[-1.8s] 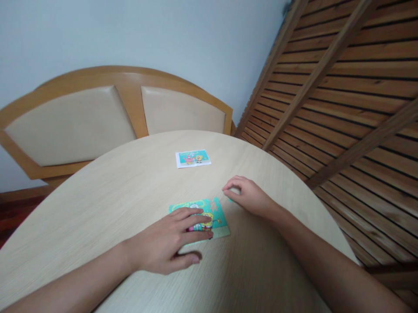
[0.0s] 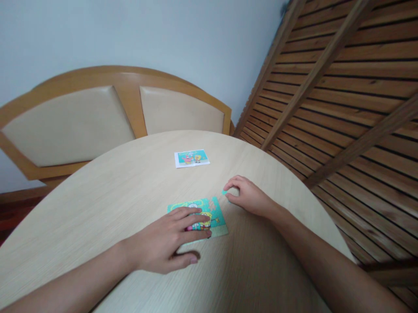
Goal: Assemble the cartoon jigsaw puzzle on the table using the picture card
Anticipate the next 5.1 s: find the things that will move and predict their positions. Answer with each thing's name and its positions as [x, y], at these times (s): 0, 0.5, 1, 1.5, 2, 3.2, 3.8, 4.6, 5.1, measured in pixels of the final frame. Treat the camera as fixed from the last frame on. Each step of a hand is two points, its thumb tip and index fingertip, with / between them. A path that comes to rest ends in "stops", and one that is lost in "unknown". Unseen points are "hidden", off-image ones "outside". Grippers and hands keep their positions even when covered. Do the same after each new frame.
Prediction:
cartoon jigsaw puzzle: [198, 218] [198, 218] [198, 218] [198, 218] [198, 218] [198, 218] [201, 221] [202, 226] [202, 226]
small turquoise puzzle piece: [225, 192] [217, 196] [211, 203] [208, 202] [208, 202] hidden hidden hidden hidden
small turquoise puzzle piece: [231, 201] [231, 201] [231, 201] [231, 201] [231, 201] [231, 201] [232, 203] [217, 203] [216, 205]
left hand: [197, 261]/[213, 236] [197, 262]/[213, 237] [198, 261]/[213, 237] [198, 261]/[213, 237] [198, 261]/[212, 237] [197, 260]/[212, 236] [197, 262]/[215, 241] [196, 266]/[217, 247] [196, 265]/[217, 247]
right hand: [227, 194]/[225, 191] [220, 197]/[215, 195] [212, 204]/[212, 206] [211, 202]/[207, 205] [210, 203]/[207, 205] [232, 202]/[233, 199] [233, 206]/[235, 203] [220, 202]/[216, 203] [217, 205]/[215, 207]

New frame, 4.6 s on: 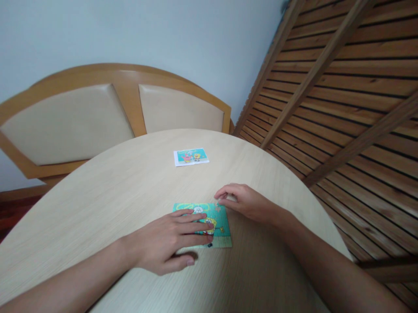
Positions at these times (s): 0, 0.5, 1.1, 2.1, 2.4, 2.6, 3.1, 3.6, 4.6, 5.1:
cartoon jigsaw puzzle: [202, 224] [202, 224] [202, 224] [202, 224] [202, 224] [202, 224] [202, 215] [201, 206] [200, 202] [201, 198]
left hand: [195, 263]/[216, 245] [195, 262]/[216, 244] [195, 262]/[215, 244] [196, 265]/[216, 240] [196, 268]/[216, 241] [197, 269]/[216, 240] [194, 233]/[202, 203] [190, 214]/[195, 201] [189, 215]/[199, 204] [191, 213]/[197, 200]
right hand: [219, 200]/[215, 201] [216, 203]/[214, 205] [215, 205]/[214, 207] [216, 205]/[216, 205] [215, 212]/[217, 205] [215, 212]/[217, 204] [208, 237]/[202, 195] [209, 226]/[205, 190] [212, 218]/[203, 196] [213, 211]/[204, 195]

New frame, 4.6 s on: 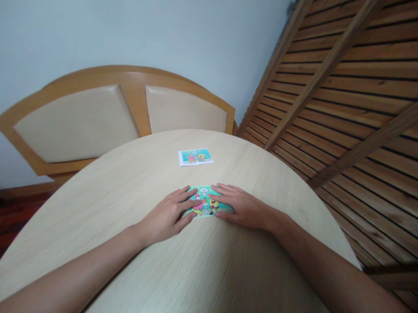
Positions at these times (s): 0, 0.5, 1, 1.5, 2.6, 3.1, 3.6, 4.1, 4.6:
cartoon jigsaw puzzle: [205, 201] [206, 197] [208, 193] [238, 166] [230, 153] [230, 153] [235, 159] [204, 204] [204, 205]
left hand: [194, 213]/[203, 203] [195, 212]/[201, 199] [191, 203]/[194, 185] [191, 203]/[195, 187] [191, 206]/[194, 188] [192, 207]/[194, 188] [191, 206]/[194, 189] [193, 219]/[195, 185] [192, 222]/[196, 187]
right hand: [216, 217]/[207, 196] [217, 210]/[208, 195] [201, 233]/[198, 206] [222, 184]/[229, 170] [208, 207]/[209, 184] [212, 183]/[219, 167] [222, 175]/[229, 165] [203, 240]/[194, 216] [215, 223]/[211, 185]

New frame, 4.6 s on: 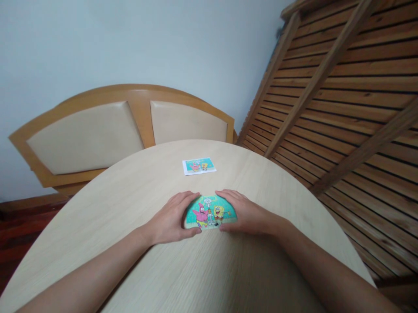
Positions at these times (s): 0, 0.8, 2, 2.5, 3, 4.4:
cartoon jigsaw puzzle: [209, 212] [208, 213] [209, 215] [209, 218] [207, 222] [206, 223]
left hand: [198, 231]/[201, 196] [198, 229]/[203, 208] [200, 234]/[205, 207] [201, 218]/[202, 209] [199, 209]/[199, 212] [201, 213]/[201, 215]
right hand: [220, 231]/[215, 193] [216, 214]/[214, 216] [214, 211]/[213, 213] [214, 202]/[212, 203] [206, 215]/[204, 204] [206, 217]/[203, 212]

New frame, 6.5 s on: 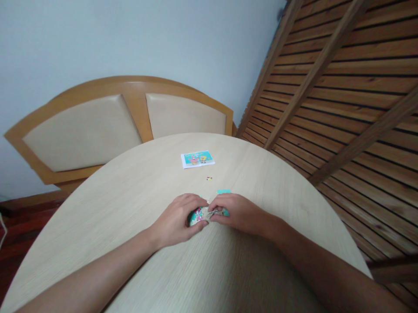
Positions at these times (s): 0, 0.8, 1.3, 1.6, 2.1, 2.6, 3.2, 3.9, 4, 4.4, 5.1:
left hand: [206, 221]/[211, 208] [204, 211]/[202, 203] [200, 207]/[203, 208] [196, 203]/[199, 200] [190, 233]/[196, 197] [189, 221]/[198, 198] [187, 198]/[191, 193] [197, 225]/[205, 205] [196, 221]/[204, 206] [197, 211]/[202, 213] [205, 224]/[206, 197]
right hand: [210, 219]/[209, 215] [203, 210]/[207, 200] [211, 212]/[207, 212] [217, 208]/[212, 195] [236, 226]/[223, 191] [231, 222]/[223, 200] [221, 191]/[221, 184] [218, 218]/[212, 200] [218, 216]/[212, 202] [219, 201]/[214, 197] [216, 202]/[201, 189]

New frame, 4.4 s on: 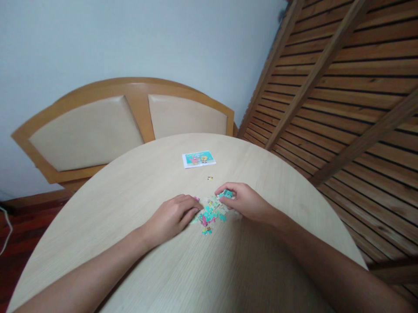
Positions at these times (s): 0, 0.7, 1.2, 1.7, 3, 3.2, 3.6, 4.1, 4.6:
left hand: [198, 210]/[203, 212] [206, 222]/[207, 197] [203, 215]/[210, 207] [201, 207]/[205, 198] [202, 207]/[209, 203] [204, 205]/[206, 205] [208, 206]/[207, 206] [203, 203]/[204, 204] [198, 203]/[206, 202]
right hand: [220, 200]/[215, 197] [217, 201]/[202, 189] [217, 191]/[208, 191] [212, 196]/[209, 195] [205, 212]/[200, 189] [205, 210]/[202, 192] [207, 217]/[203, 203] [207, 211]/[208, 209] [217, 211]/[211, 207]

